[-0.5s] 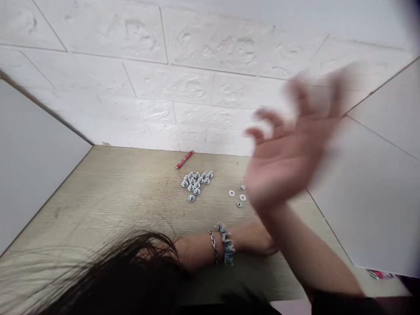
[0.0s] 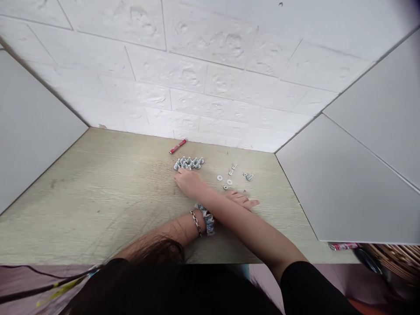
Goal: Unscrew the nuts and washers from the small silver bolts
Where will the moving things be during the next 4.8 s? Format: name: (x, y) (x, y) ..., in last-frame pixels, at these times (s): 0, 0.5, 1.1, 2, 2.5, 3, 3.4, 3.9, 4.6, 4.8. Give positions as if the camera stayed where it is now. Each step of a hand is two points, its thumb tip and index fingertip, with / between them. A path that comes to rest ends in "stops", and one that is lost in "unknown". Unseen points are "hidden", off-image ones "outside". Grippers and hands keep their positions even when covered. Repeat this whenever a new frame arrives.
small silver bolt with nut and washer: (189, 173) (200, 164) (219, 167) hidden hidden hidden hidden hidden hidden hidden
left hand: (252, 209)/(256, 203) (227, 169)/(230, 169) (219, 169)/(221, 168) (220, 165)/(222, 162) (217, 162)/(220, 161) (216, 161)/(221, 168) (217, 162)/(214, 172) (216, 165)/(214, 175) (220, 171)/(221, 181) (220, 171)/(221, 181)
right hand: (178, 179)/(178, 183) (204, 160)/(198, 159) (220, 164)/(220, 165) (222, 165)/(217, 172) (221, 165)/(217, 172) (218, 164)/(212, 167) (215, 166)/(213, 168) (218, 168)/(217, 172) (225, 171)/(218, 180) (225, 171)/(216, 179)

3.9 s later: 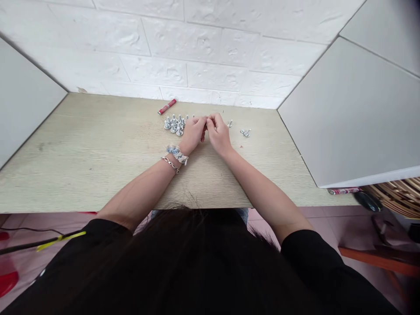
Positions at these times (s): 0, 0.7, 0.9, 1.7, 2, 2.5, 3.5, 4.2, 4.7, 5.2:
right hand: (207, 119)/(207, 124) (213, 118)/(208, 133) (214, 118)/(207, 133) (209, 120)/(210, 133) (209, 126)/(210, 129) (208, 128)/(205, 126) (204, 125)/(204, 138) (208, 136)/(203, 138) (204, 123)/(204, 138) (207, 122)/(206, 137)

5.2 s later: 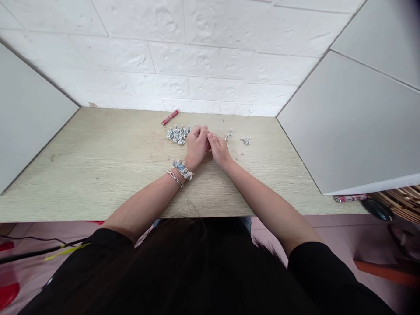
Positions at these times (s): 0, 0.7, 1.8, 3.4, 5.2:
small silver bolt with nut and washer: hidden (210, 135) hidden hidden (206, 144)
left hand: (208, 125)/(203, 138) (207, 124)/(205, 137) (207, 124)/(204, 137) (209, 127)/(208, 137) (206, 138)/(205, 146)

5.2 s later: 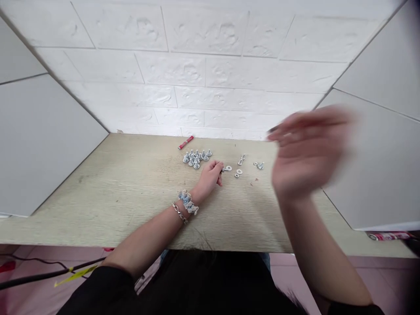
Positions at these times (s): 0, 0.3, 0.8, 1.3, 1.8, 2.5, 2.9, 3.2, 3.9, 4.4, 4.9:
left hand: (223, 165)/(222, 171) (223, 164)/(222, 170) (224, 162)/(223, 169) (220, 163)/(218, 168) (221, 165)/(220, 167) (219, 168)/(219, 167) (217, 165)/(218, 165) (218, 166)/(218, 164) (218, 166)/(217, 162) (217, 165)/(218, 163) (219, 166)/(220, 164)

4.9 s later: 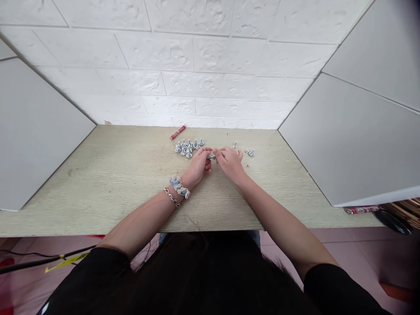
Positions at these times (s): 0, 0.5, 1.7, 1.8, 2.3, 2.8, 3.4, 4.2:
right hand: (213, 148)/(216, 163) (212, 152)/(213, 164) (222, 144)/(222, 166) (220, 145)/(222, 168) (212, 151)/(218, 170) (210, 155)/(211, 161) (212, 150)/(214, 163) (208, 155)/(211, 150)

